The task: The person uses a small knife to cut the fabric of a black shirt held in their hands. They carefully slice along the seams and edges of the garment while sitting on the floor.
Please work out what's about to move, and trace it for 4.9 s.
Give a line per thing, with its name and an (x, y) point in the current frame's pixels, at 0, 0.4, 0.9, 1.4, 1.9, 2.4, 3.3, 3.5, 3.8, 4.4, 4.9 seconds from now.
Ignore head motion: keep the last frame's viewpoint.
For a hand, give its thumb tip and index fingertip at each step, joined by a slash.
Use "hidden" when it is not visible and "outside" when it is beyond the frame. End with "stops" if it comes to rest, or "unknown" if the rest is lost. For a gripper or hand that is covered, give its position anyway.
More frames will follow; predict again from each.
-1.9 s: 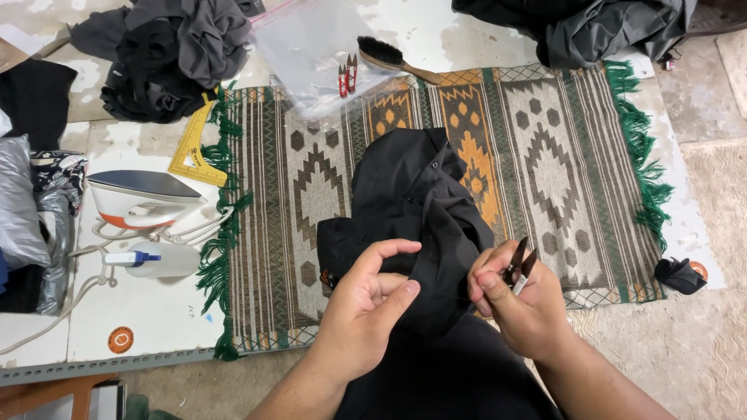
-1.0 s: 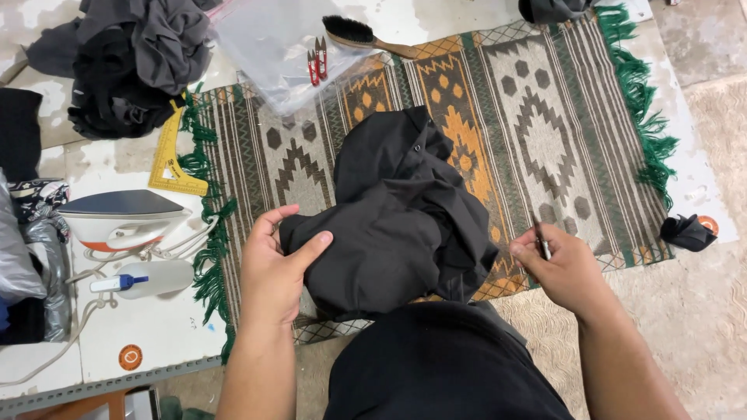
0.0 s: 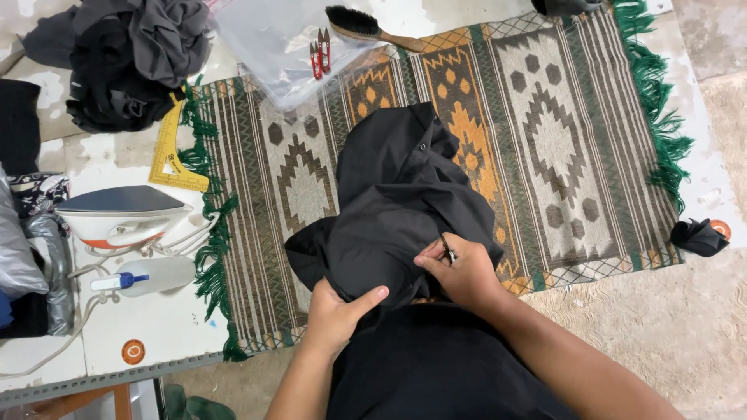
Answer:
black shirt: (391, 216) (393, 219) (386, 220) (384, 217) (369, 218) (386, 214) (445, 220) (430, 223) (421, 222) (399, 228) (378, 223)
black thread snips: (448, 252) (480, 246) (527, 273) (475, 253) (487, 243) (571, 252) (624, 345) (628, 332) (594, 297) (492, 284) (474, 266)
left hand: (385, 289)/(373, 266) (336, 268)/(347, 242) (301, 260)/(320, 231) (303, 242)/(323, 206) (278, 240)/(294, 208) (300, 231)/(313, 203) (386, 239)/(388, 204) (358, 245)/(369, 222) (339, 254)/(356, 208) (312, 265)/(336, 227) (338, 305)/(311, 242)
right hand: (418, 260)/(429, 264) (438, 265)/(451, 261) (506, 296)/(510, 294) (453, 255)/(459, 229) (463, 246)/(463, 251) (538, 251)/(527, 252) (617, 346)/(645, 330) (626, 332)/(663, 318) (566, 288)/(564, 277) (453, 282)/(467, 265) (442, 266)/(447, 269)

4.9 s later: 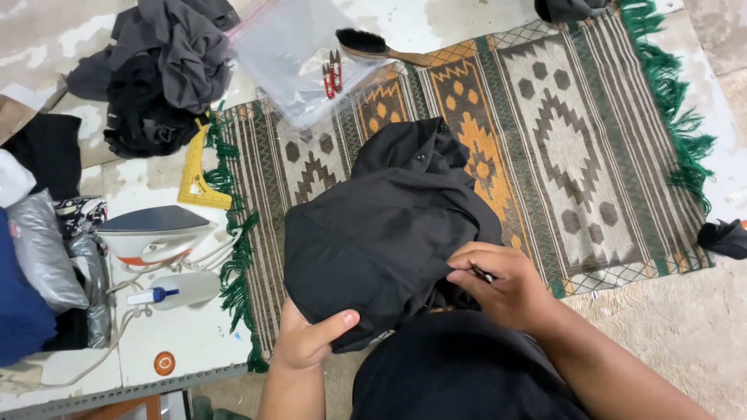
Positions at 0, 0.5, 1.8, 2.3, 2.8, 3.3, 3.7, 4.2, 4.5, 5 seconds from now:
black shirt: (388, 233) (379, 242) (368, 258) stops
black thread snips: (481, 273) (493, 288) (445, 332) (443, 331) (444, 331) (453, 331) (448, 331) (456, 337) (450, 342) (457, 332)
left hand: (351, 314)/(324, 254) (319, 319)/(331, 268) (311, 370)/(313, 290) (311, 372)/(318, 292) (312, 375)/(316, 293) (314, 375)/(323, 291) (316, 376)/(323, 292) (313, 367)/(327, 289) (317, 369)/(328, 287) (312, 362)/(318, 282)
right hand: (449, 273)/(455, 277) (471, 293)/(454, 297) (440, 350)/(445, 318) (436, 347)/(447, 320) (437, 345)/(448, 323) (445, 348)/(457, 318) (443, 348)/(453, 318) (445, 358)/(457, 322) (436, 361)/(451, 325) (444, 346)/(460, 318)

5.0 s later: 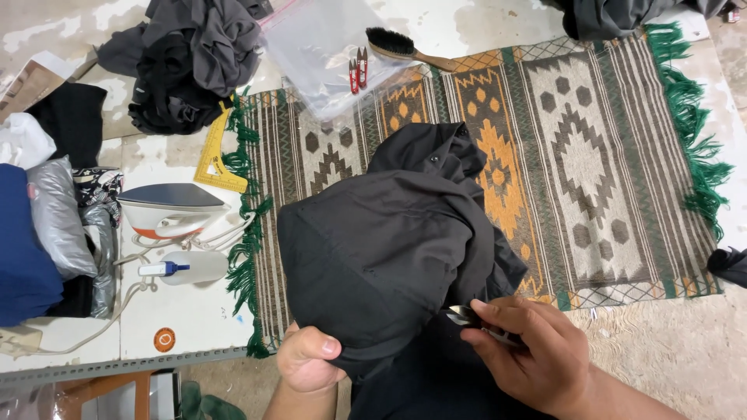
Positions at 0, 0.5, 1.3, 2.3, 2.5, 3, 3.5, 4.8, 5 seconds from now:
black shirt: (394, 250) (406, 247) stops
left hand: (330, 341)/(340, 264) (339, 322)/(360, 256) (348, 319)/(370, 257) (349, 320)/(371, 261) (351, 321)/(373, 261) (349, 326)/(372, 258) (350, 324)/(370, 259) (359, 332)/(377, 262) (361, 330)/(379, 267)
right hand: (465, 335)/(482, 309) (463, 329)/(482, 309) (467, 325)/(484, 307) (467, 327)/(484, 309) (464, 327)/(482, 309) (462, 325)/(484, 313) (475, 334)/(493, 314) (473, 325)/(495, 316) (475, 322)/(493, 311)

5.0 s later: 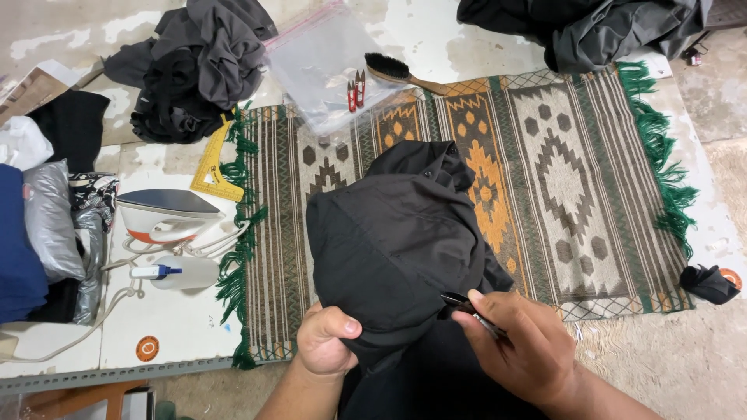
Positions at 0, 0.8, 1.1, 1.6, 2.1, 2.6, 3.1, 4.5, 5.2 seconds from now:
black thread snips: (472, 312) (467, 306) (474, 310) (472, 312) (480, 312) (486, 315) (484, 314) (512, 297) (492, 320)
left hand: (352, 326)/(370, 267) (351, 324)/(375, 266) (355, 328)/(376, 269) (354, 331)/(376, 274) (356, 334)/(377, 278) (384, 345)/(390, 300) (386, 352)/(389, 302) (397, 351)/(404, 302) (403, 358)/(415, 326)
right hand: (460, 316)/(477, 305) (463, 314)/(476, 304) (461, 320)/(481, 304) (463, 318)/(478, 303) (467, 317)/(484, 301) (471, 323)/(489, 301) (469, 325)/(485, 302) (513, 311)/(504, 277) (480, 331)/(492, 306)

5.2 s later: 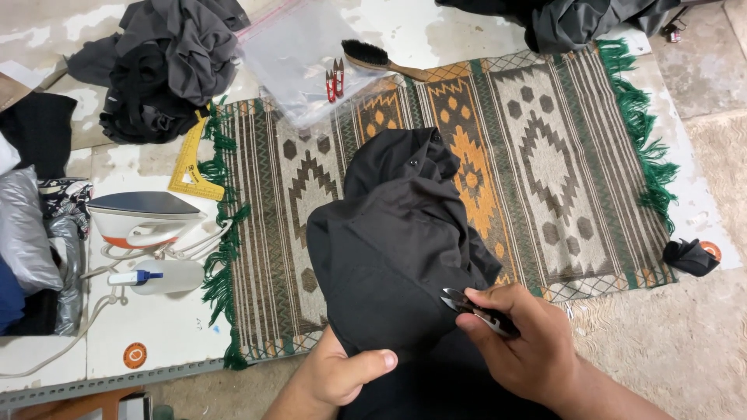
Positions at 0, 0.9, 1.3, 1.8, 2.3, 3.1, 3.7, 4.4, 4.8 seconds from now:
black thread snips: (477, 310) (475, 307) (469, 311) (468, 311) (465, 313) (482, 256) (476, 242) (480, 264) (477, 253)
left hand: (390, 354)/(400, 321) (384, 354)/(384, 299) (378, 348)/(378, 303) (380, 349)/(381, 299) (381, 351)/(384, 305) (380, 366)/(389, 332) (386, 337)/(349, 222) (408, 292)/(417, 268) (432, 311)/(427, 289)
right hand: (465, 322)/(477, 296) (466, 319)/(469, 293) (462, 321)/(463, 300) (454, 323)/(469, 300) (453, 325)/(466, 303) (456, 269)/(448, 218) (458, 248)/(461, 265) (451, 304)/(445, 268) (452, 266)/(455, 267)

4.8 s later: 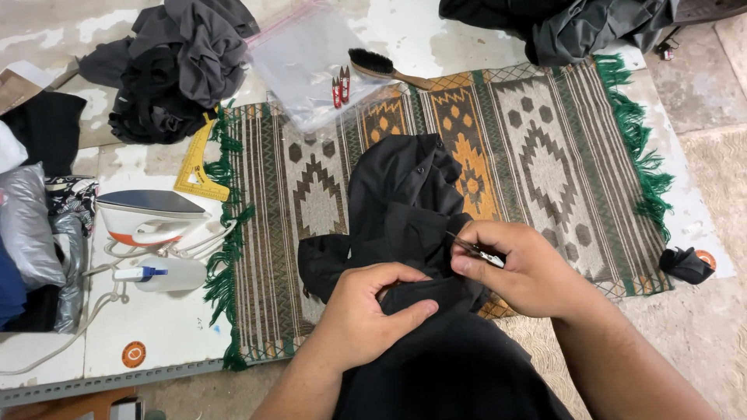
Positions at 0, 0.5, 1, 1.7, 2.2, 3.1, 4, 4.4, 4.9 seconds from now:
black shirt: (405, 243) (405, 243) (415, 239) (403, 234) (400, 237) (394, 235) (389, 237) stops
black thread snips: (479, 251) (459, 241) (534, 193) (439, 283) (433, 279) (428, 289) (416, 288) (410, 288) (410, 291)
left hand: (434, 305)/(430, 285) (428, 280)/(432, 278) (401, 260)/(403, 268) (389, 261)/(394, 266) (389, 263)/(395, 270) (377, 256)/(381, 267) (376, 255)/(385, 265) (379, 255)/(385, 269) (375, 253)/(380, 269)
right hand: (454, 262)/(457, 264) (426, 250)/(432, 252) (520, 205)/(506, 194) (430, 295)/(436, 273) (425, 291)/(430, 271) (421, 301)/(424, 282) (401, 294)/(403, 280) stops

